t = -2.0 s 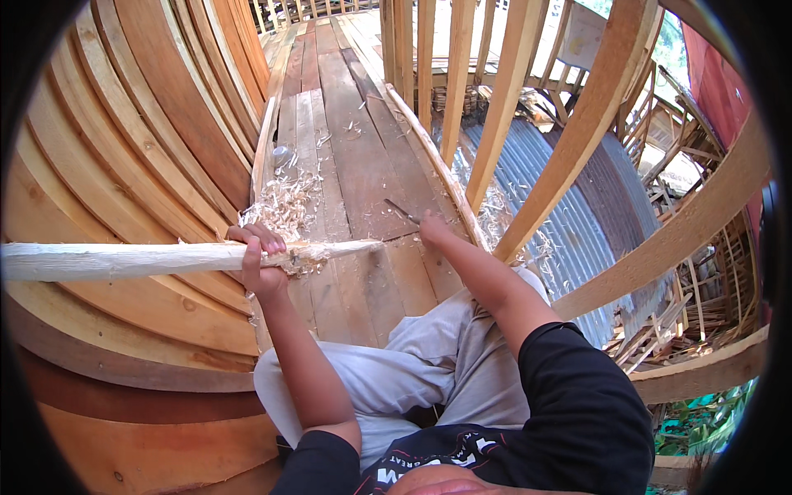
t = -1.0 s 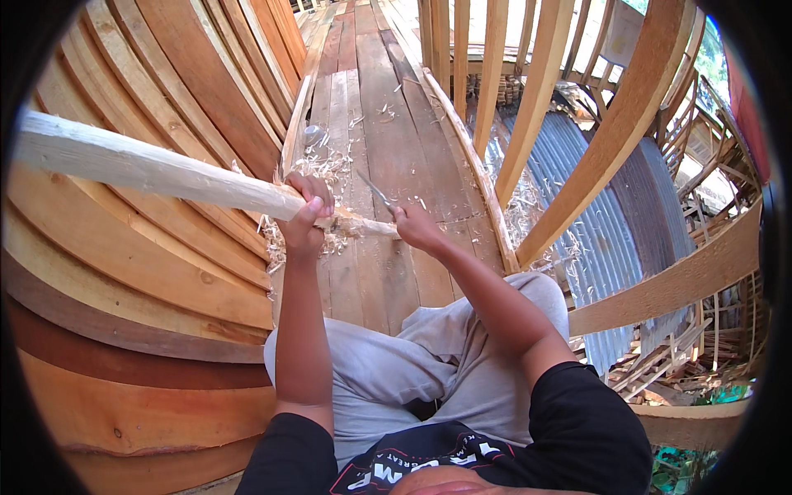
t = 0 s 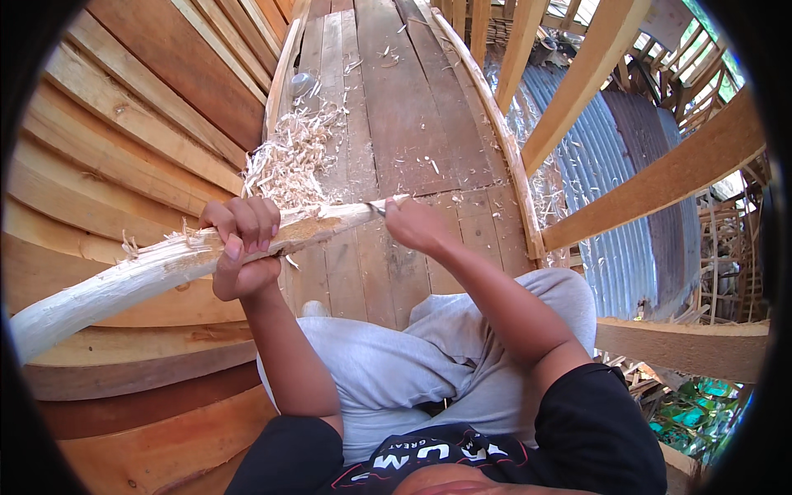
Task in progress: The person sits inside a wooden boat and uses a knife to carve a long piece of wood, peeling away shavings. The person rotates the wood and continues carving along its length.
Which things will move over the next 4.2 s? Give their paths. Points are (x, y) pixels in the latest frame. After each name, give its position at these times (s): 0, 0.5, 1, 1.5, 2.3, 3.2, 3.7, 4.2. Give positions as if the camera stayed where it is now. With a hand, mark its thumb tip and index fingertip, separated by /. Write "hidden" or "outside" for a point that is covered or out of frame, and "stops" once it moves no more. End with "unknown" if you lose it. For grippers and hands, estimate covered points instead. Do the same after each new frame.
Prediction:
carving knife with thin metal blade: (376, 209) (398, 204) (392, 205) (386, 186) (390, 201) (379, 201) (382, 198) (400, 198)
left hand: (241, 245)/(231, 239) (236, 242)/(227, 239) (253, 240)/(238, 234) (246, 240)/(232, 231) (235, 235)/(226, 231) (248, 226)/(235, 224) stops
right hand: (395, 200)/(404, 221) (406, 200)/(411, 219) (404, 207)/(407, 217) (400, 201)/(406, 209) (394, 206)/(403, 221) (388, 202)/(399, 226) (391, 204)/(402, 227) (388, 221)/(399, 211)

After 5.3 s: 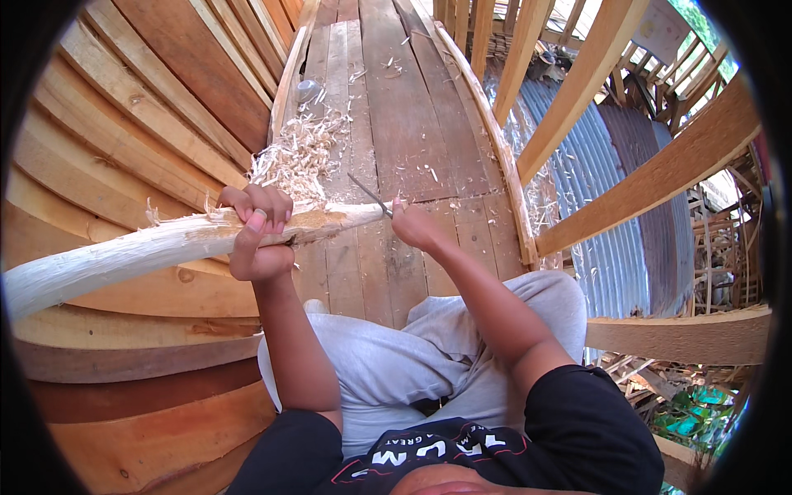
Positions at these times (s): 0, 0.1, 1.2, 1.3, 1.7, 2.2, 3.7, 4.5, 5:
long pale peeled wooden pole: (220, 234) (220, 234) (235, 223) (234, 236) (220, 231) (239, 225) (244, 222) (236, 238) (233, 236)
carving knife with thin metal blade: (377, 202) (371, 206) (421, 214) (395, 214) (399, 209) (385, 180) (398, 187) (354, 193) (366, 194)
left hand: (257, 221)/(246, 215) (258, 222)/(247, 216) (273, 214)/(256, 209) (281, 220)/(262, 213) (255, 218)/(241, 216) (275, 210)/(259, 193) (281, 213)/(273, 199) (269, 230)/(267, 223) (265, 227)/(263, 220)
right hand: (393, 203)/(399, 220) (386, 206)/(393, 225) (413, 217)/(417, 228) (405, 217)/(409, 231) (408, 214)/(417, 235) (393, 194)/(396, 208) (418, 191)/(419, 205) (395, 193)/(396, 208) (401, 193)/(404, 205)

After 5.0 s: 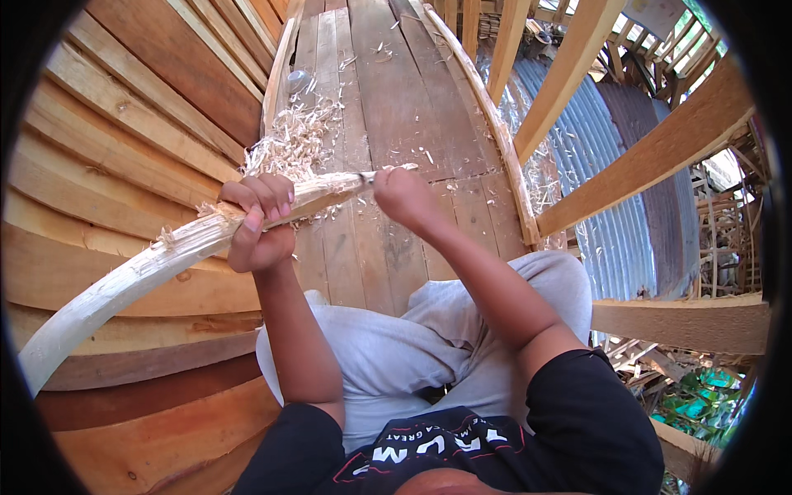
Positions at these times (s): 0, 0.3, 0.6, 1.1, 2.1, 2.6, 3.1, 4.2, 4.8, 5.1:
long pale peeled wooden pole: (220, 228) (226, 228) (216, 225) (217, 224) (226, 239) (206, 223) (215, 216) (221, 212) (223, 212) (246, 200)
carving knife with thin metal blade: (363, 178) (392, 175) (377, 174) (382, 174) (360, 173) (363, 173) (354, 176) stops
left hand: (252, 216)/(251, 209) (262, 218)/(261, 214) (241, 217)/(240, 213) (248, 220)/(246, 215) (265, 233)/(261, 225) (220, 208)/(223, 207) (211, 202)/(227, 195) (257, 490)/(346, 471) (232, 419)/(274, 229) (307, 472)/(413, 344)
right hand: (398, 176)/(402, 188) (409, 178)/(412, 187) (402, 175)/(406, 188) (403, 177)/(408, 190) (394, 174)/(398, 186) (383, 171)/(395, 186) (361, 192)/(372, 168) (362, 193)/(364, 168) stops

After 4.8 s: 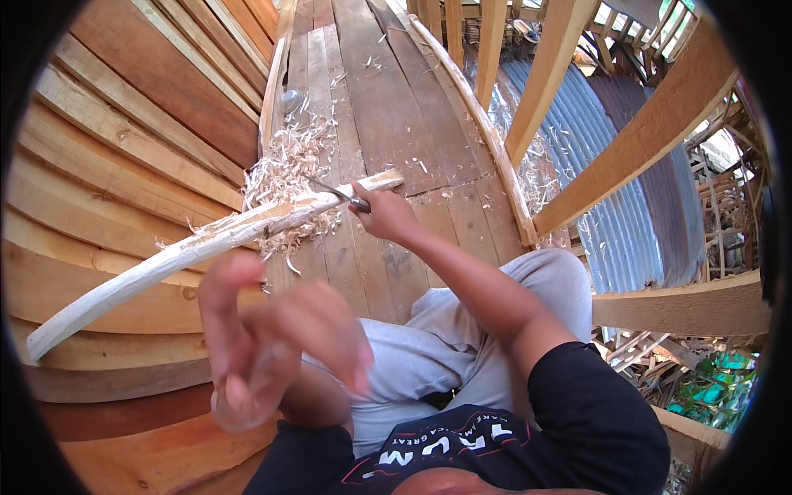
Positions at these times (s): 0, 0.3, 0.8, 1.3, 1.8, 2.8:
long pale peeled wooden pole: (225, 234) (246, 222) (250, 218) (253, 210) (237, 221) (217, 250)
carving knife with thin metal blade: (345, 198) (344, 195) (339, 193) (343, 193) (345, 194) (370, 196)
left hand: (230, 409)/(259, 245) (297, 459)/(371, 334) (333, 468)/(411, 405) (323, 326)/(334, 227) (251, 258)/(240, 242) (242, 240)/(243, 239)
right hand: (356, 209)/(358, 186) (354, 209)/(355, 185) (353, 208)/(354, 186) (357, 209)/(354, 185) (355, 206)/(356, 185) (381, 194)/(390, 207)

